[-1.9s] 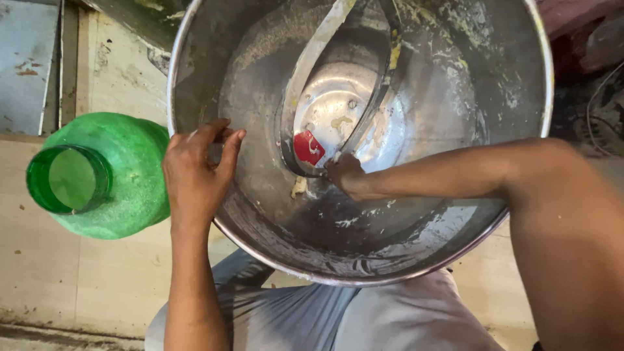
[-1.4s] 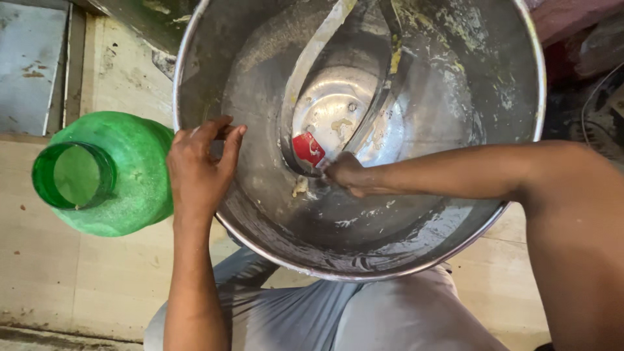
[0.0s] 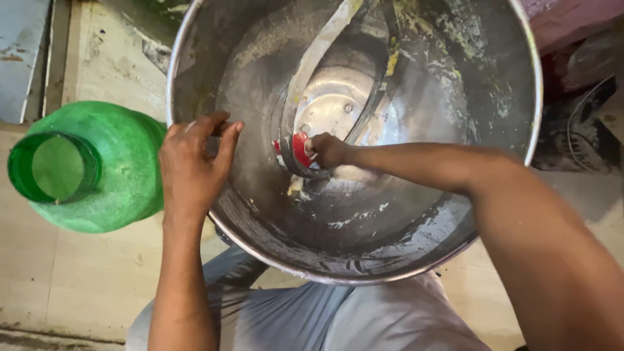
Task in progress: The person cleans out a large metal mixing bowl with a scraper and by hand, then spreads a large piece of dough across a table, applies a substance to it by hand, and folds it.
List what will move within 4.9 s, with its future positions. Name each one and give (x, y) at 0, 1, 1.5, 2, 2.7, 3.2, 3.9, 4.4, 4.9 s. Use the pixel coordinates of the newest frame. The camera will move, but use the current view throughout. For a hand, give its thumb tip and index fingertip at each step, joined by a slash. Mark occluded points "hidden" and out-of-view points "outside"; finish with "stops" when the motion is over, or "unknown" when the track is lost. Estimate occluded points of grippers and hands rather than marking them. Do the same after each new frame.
red plastic scraper: (298, 150) (301, 153) (301, 153) (301, 153) (301, 153) (301, 153) (375, 127) (320, 208) (351, 190)
small lump of dough scraps: (295, 186) (327, 191) (328, 205) (324, 211) (278, 192) (259, 187) hidden hidden hidden
left hand: (238, 128)/(225, 117) (237, 128)/(225, 121) (237, 127)/(227, 120) (237, 129)/(224, 121) (249, 141)/(233, 113) (238, 141)/(255, 156) (260, 163)/(253, 148) (263, 155)/(246, 156) (263, 157)/(245, 155)
right hand: (312, 156)/(312, 151) (321, 200)/(326, 174) (348, 209)/(340, 204) (333, 210)/(323, 199) (288, 202)/(259, 159) (305, 110)/(298, 114) (378, 128)/(385, 117) (321, 208)/(327, 192) (338, 188)/(335, 186)

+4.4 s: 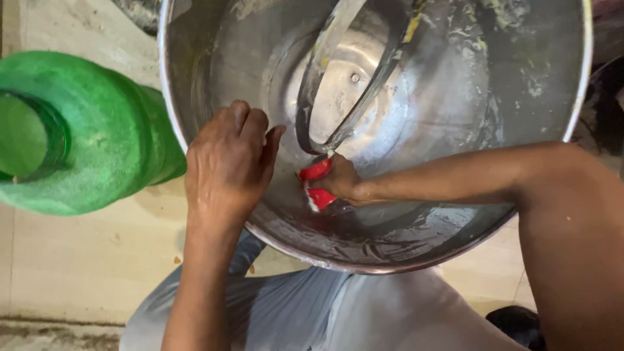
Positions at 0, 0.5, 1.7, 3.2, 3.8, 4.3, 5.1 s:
red plastic scraper: (318, 187) (354, 170) (347, 29) (278, 19) (232, 105) (322, 55) (372, 135)
small lump of dough scraps: hidden hidden hidden (258, 139) (239, 130) (237, 128) hidden
left hand: (282, 131)/(261, 131) (282, 134)/(262, 131) (288, 133)/(269, 134) (283, 126)/(262, 129) (261, 105)/(244, 112) (263, 105)/(244, 115) (273, 117)/(251, 126)
right hand: (321, 188)/(326, 170) (342, 168)/(338, 165) (352, 46)/(354, 32) (289, 43)/(277, 36) (235, 131)/(234, 129) (323, 73)/(322, 66) (369, 143)/(384, 124)

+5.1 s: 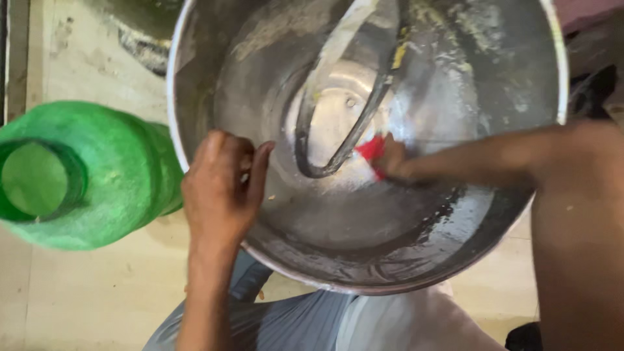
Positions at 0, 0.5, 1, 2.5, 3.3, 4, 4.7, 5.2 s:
red plastic scraper: (371, 153) (300, 193) (283, 208) (337, 143) (337, 143) (337, 143) (339, 112) (328, 143)
small lump of dough scraps: hidden hidden (214, 144) hidden hidden hidden (265, 175) (264, 175)
left hand: (270, 149)/(250, 158) (267, 145)/(250, 157) (215, 128)/(207, 133) (287, 156)/(266, 167) (286, 156)/(259, 175) stops
right hand: (370, 161)/(382, 142) (293, 185)/(299, 188) (271, 212)/(268, 199) (339, 142)/(336, 155) (355, 144)/(354, 150) (329, 146)/(325, 142) (300, 129)/(305, 118) (330, 86)/(330, 76)

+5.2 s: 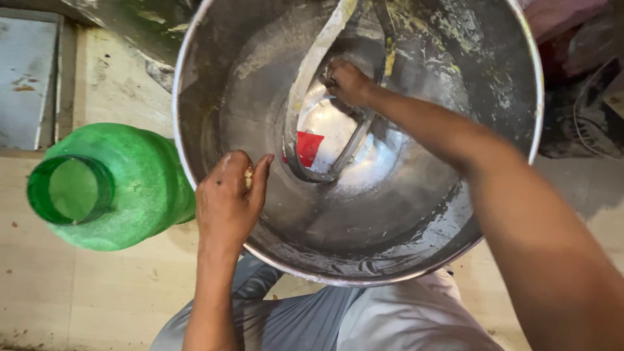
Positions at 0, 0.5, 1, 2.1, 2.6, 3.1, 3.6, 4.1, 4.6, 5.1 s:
small lump of dough scraps: (249, 177) (249, 174) (250, 176) (326, 146) (341, 151) (341, 163) (403, 102) (335, 184) (343, 102) (322, 214)
left hand: (268, 158)/(247, 174) (268, 155)/(247, 169) (271, 159)/(249, 173) (390, 234)/(347, 142) (222, 200)/(261, 107) (255, 183)/(273, 122) (281, 174)/(260, 139) (279, 184)/(263, 144) (282, 189)/(265, 151) (280, 184)/(263, 147)
right hand: (327, 97)/(326, 88) (348, 102)/(346, 96) (406, 131)/(403, 124) (350, 120)/(320, 139) (343, 122)/(325, 126) (340, 180)/(317, 159) (395, 136)/(386, 127) (347, 199)/(333, 198) (352, 122)/(345, 116) (340, 234)/(322, 223)

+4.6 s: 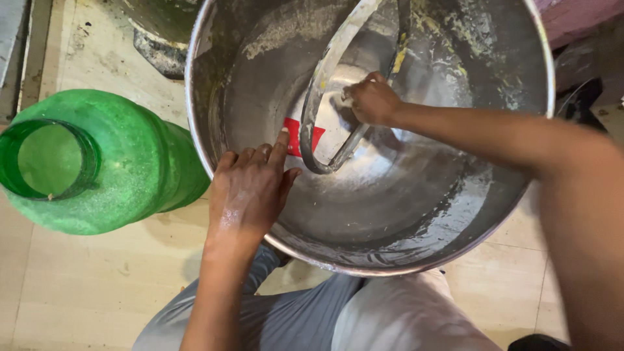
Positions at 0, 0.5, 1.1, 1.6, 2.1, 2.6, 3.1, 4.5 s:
small lump of dough scraps: (348, 96) (323, 207) (400, 83) (384, 130) (380, 138) (374, 148) hidden hidden
left hand: (297, 172)/(282, 130) (294, 167)/(279, 126) (296, 171)/(283, 131) (291, 176)/(281, 126) (282, 183)/(266, 160) (287, 187)/(269, 183) unknown
right hand: (355, 117)/(349, 110) (341, 228)/(323, 216) (412, 105)/(410, 106) (378, 143)/(382, 132) (352, 108)/(351, 101) (367, 160)/(366, 138) unknown

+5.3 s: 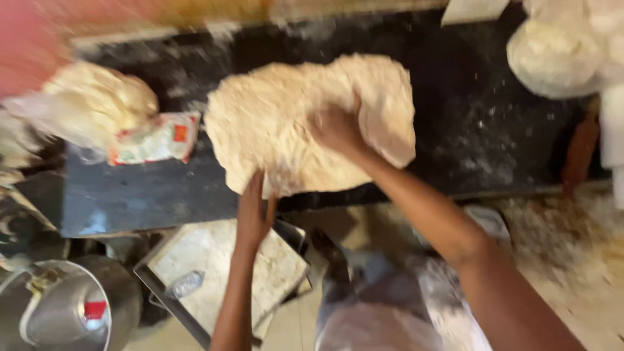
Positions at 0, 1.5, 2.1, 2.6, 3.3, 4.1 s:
large slab of dough: (310, 125) (311, 118) (311, 116) (311, 121) (313, 112) (314, 109)
left hand: (275, 191)/(260, 168) (303, 64)/(288, 31) (308, 86)/(303, 60) (296, 139)/(293, 113) (338, 184)/(317, 155) (283, 184)/(279, 161)
right hand: (302, 102)/(305, 88) (323, 15)/(326, 3) (359, 60)/(374, 31) (383, 74)/(380, 84) (329, 112)/(335, 93) (352, 173)/(347, 152)

